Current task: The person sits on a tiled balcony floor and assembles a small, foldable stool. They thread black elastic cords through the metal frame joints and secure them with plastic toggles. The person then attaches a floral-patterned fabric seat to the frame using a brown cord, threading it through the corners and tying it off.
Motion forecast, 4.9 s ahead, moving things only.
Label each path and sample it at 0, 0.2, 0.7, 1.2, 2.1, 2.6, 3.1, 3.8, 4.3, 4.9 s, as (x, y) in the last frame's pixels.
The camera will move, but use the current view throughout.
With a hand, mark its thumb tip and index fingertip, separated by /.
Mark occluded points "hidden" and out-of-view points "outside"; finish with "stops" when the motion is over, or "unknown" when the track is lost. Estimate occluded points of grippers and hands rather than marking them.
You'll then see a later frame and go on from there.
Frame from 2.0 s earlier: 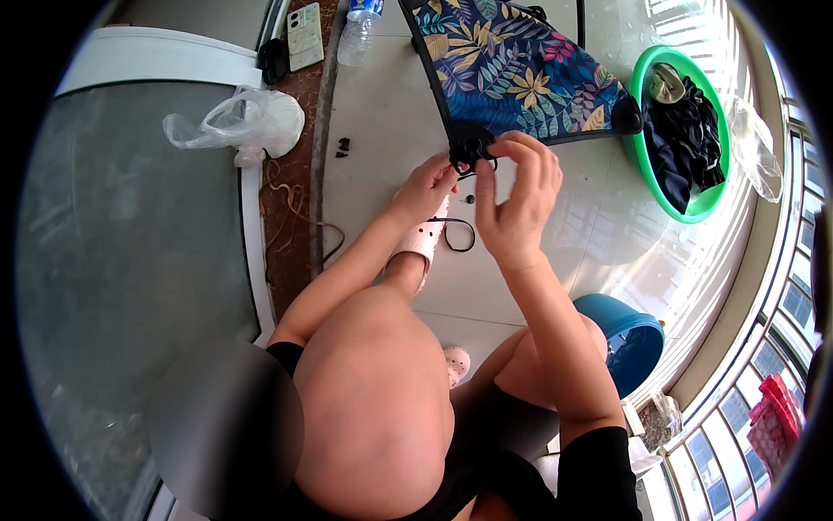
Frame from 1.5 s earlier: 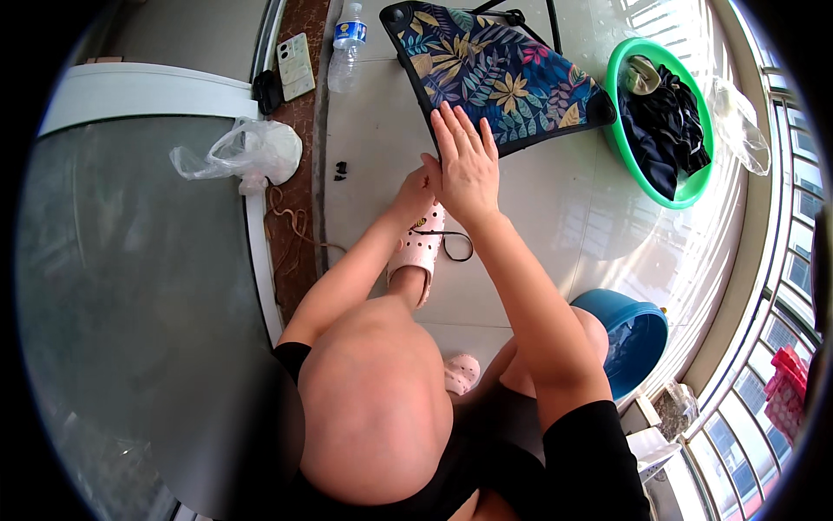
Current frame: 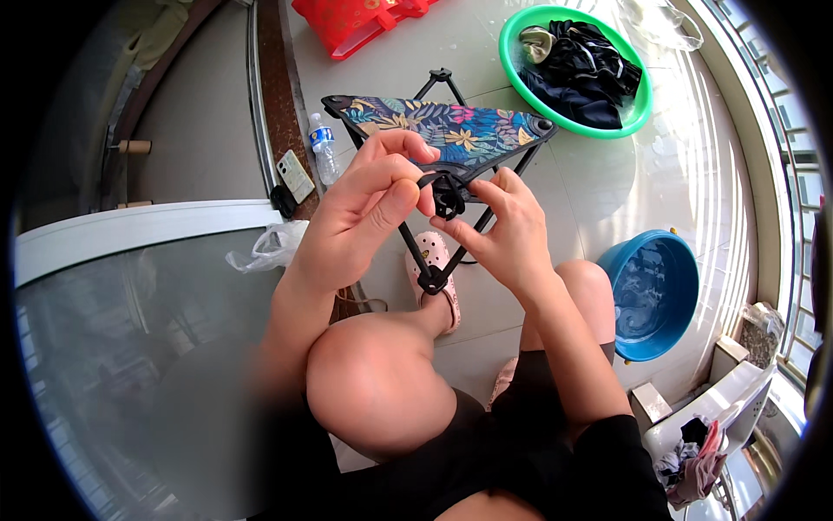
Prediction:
folding stool with floral seat: (440, 163) (475, 184) (497, 218) (517, 256) (517, 247) (513, 237) (525, 238) (520, 237) (517, 244) (500, 229)
black elastic cord: (440, 185) (486, 189) (487, 174) (522, 182) (521, 140) (523, 152) (536, 160) (524, 180) (519, 194) (526, 176)
left hand: (408, 189)/(424, 208) (451, 158)/(462, 199) (432, 97)/(456, 132) (498, 114)/(522, 166) (521, 135)/(511, 130) (497, 159)/(509, 173) (505, 158)/(517, 168) (498, 164)/(503, 160) (515, 204)/(511, 164) (499, 214)/(499, 175)
right hand: (441, 225)/(469, 199) (480, 200)/(492, 185) (507, 199)/(492, 186) (501, 212)/(518, 202) (527, 171)/(516, 183) (554, 173)/(548, 176) (542, 204)/(551, 197) (537, 198)/(548, 189) (545, 219)/(545, 210) (583, 154)/(570, 176)

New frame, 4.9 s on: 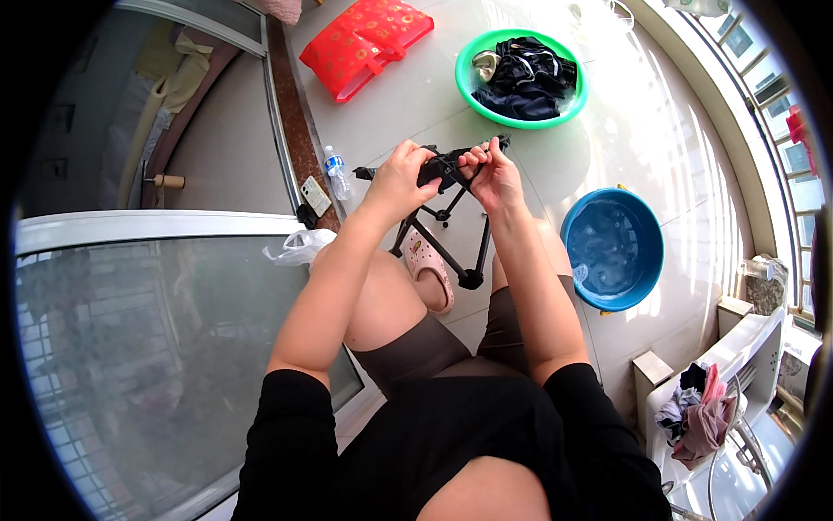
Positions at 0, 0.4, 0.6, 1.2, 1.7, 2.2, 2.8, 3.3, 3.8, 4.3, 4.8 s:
folding stool with floral seat: (442, 195) (444, 200) (444, 202) (448, 197) (449, 200) (454, 191) (444, 182) (441, 189) (448, 196) (453, 190) (458, 190)
black elastic cord: (458, 159) (455, 167) (456, 165) (466, 171) (461, 161) (452, 124) (477, 137) (475, 141) (475, 176) (460, 160) (442, 163)
left hand: (436, 183)/(433, 159) (437, 185)/(435, 164) (451, 188)/(441, 172) (449, 183)/(437, 168) (450, 179)/(445, 165) (459, 146)/(461, 144) (406, 120)/(416, 112) (436, 138)/(447, 131) (452, 163)/(460, 168) (443, 147)/(454, 140) (419, 124)/(425, 133)
right hand: (498, 136)/(489, 152) (489, 139)/(479, 153) (471, 135)/(469, 156) (502, 152)/(492, 161) (464, 147)/(480, 156) (444, 88)/(457, 114) (500, 88)/(494, 104) (489, 114)/(499, 120) (484, 139)/(468, 147) (460, 150)/(449, 150) (476, 201)/(480, 205)

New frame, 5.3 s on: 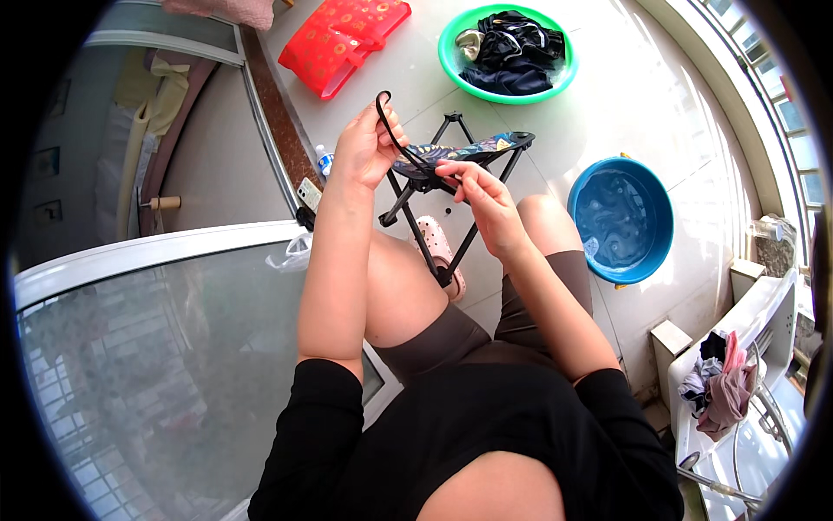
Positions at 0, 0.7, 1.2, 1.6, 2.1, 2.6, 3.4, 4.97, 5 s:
black elastic cord: (401, 146) (447, 128) (464, 138) (481, 118) (488, 121) (499, 101) (450, 183) (438, 122) (432, 118)
left hand: (379, 93)/(380, 111) (445, 96)/(447, 108) (453, 151)/(458, 138) (471, 159)/(468, 137) (479, 159)/(471, 149) (466, 147)/(453, 138) (443, 151)/(445, 143) (428, 128)/(415, 128) (427, 127)/(413, 127)
right hand: (467, 178)/(462, 201) (430, 156)/(447, 164) (470, 114)/(467, 137) (478, 96)/(476, 117) (495, 99)/(490, 116) (535, 68)/(521, 86) (456, 253)/(473, 238) (444, 99)/(440, 119) (445, 91)/(439, 114)

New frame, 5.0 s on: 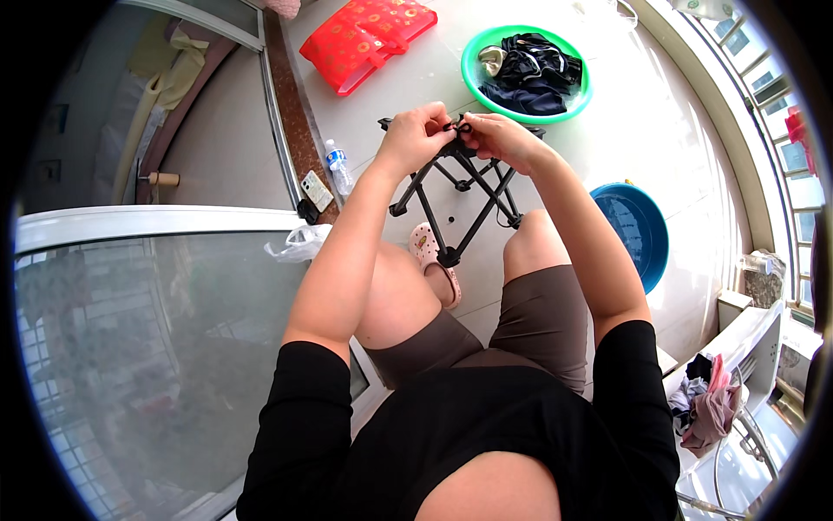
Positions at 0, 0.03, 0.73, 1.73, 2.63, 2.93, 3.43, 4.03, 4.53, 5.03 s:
folding stool with floral seat: (458, 176) (456, 174) (461, 169) (452, 149) (432, 134) (421, 154) (422, 183) (427, 183) stops
black elastic cord: (459, 128) (455, 123) (460, 124) (452, 99) (407, 89) (375, 190) hidden hidden (369, 210) (365, 209)
left hand: (449, 133)/(437, 131) (448, 131)/(435, 129) (447, 128)/(429, 127) (410, 93)/(414, 100) (337, 65)/(345, 72) (343, 149)/(349, 157) (355, 183)/(366, 198) (375, 166)/(368, 170) (402, 169)/(378, 161) (394, 167)/(371, 152)
right hand: (469, 107)/(462, 125) (471, 99)/(462, 120) (480, 103)/(469, 112) (512, 63)/(499, 87) (490, 81)/(485, 113) (438, 234)/(439, 229) (461, 179)/(475, 169) (458, 188)/(477, 180) (464, 187)/(483, 178) (466, 163)/(476, 174)

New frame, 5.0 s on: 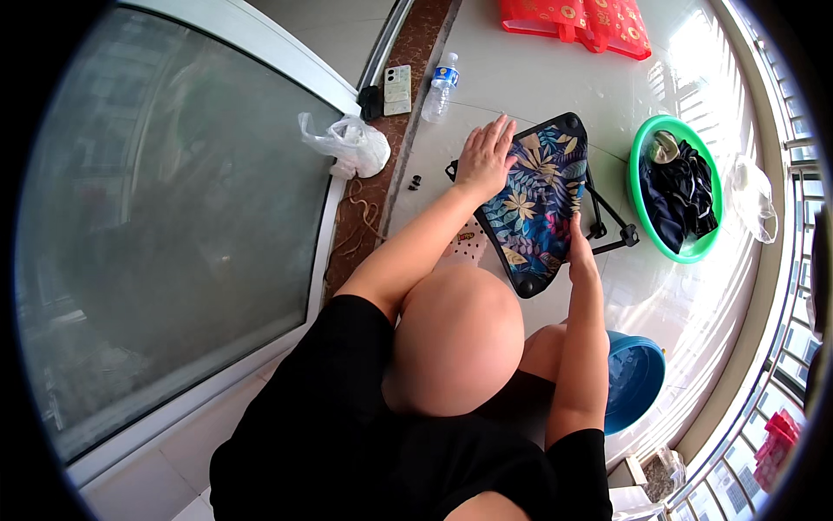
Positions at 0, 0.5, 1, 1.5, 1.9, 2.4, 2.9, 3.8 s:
left hand: (518, 157)/(511, 122) (445, 160)/(455, 170) (469, 184)/(472, 180) (478, 188)/(477, 179) (483, 190)/(478, 180) (476, 187)/(457, 175) (468, 172)/(463, 165) (453, 134)/(456, 132)
right hand: (573, 211)/(564, 220) (566, 218)/(572, 229) (573, 215)/(595, 206) (478, 143)/(486, 156) (481, 144)/(487, 156) (578, 227)/(602, 219) (626, 234)/(641, 233) (623, 246)/(615, 248)

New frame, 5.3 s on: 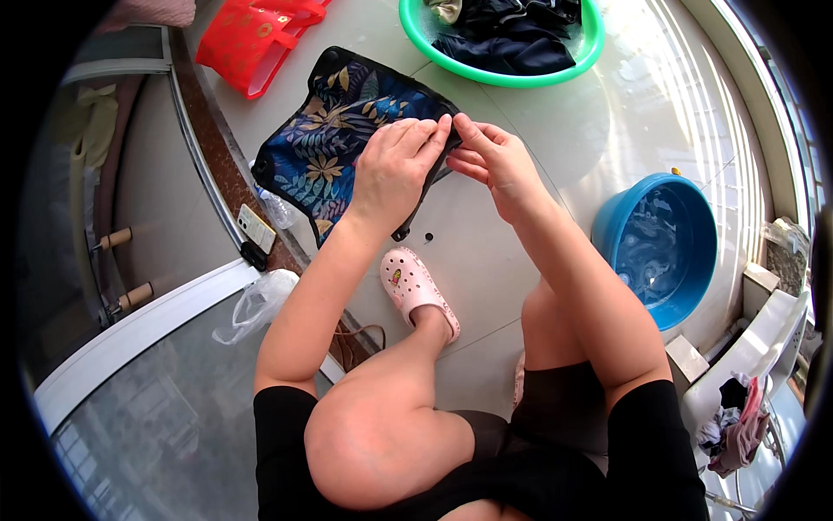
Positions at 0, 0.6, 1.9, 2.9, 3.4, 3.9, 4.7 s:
folding stool with floral seat: (345, 141) (341, 150) (345, 150) (340, 150) (343, 151) (340, 151) (317, 235)
left hand: (428, 153)/(446, 124) (428, 163)/(423, 134) unknown
right hand: (460, 116)/(452, 126) (433, 195)/(435, 200) (432, 196)/(437, 197) (430, 189)/(440, 189) (453, 167)/(453, 177) (453, 167)/(443, 177) (280, 190)/(273, 145)

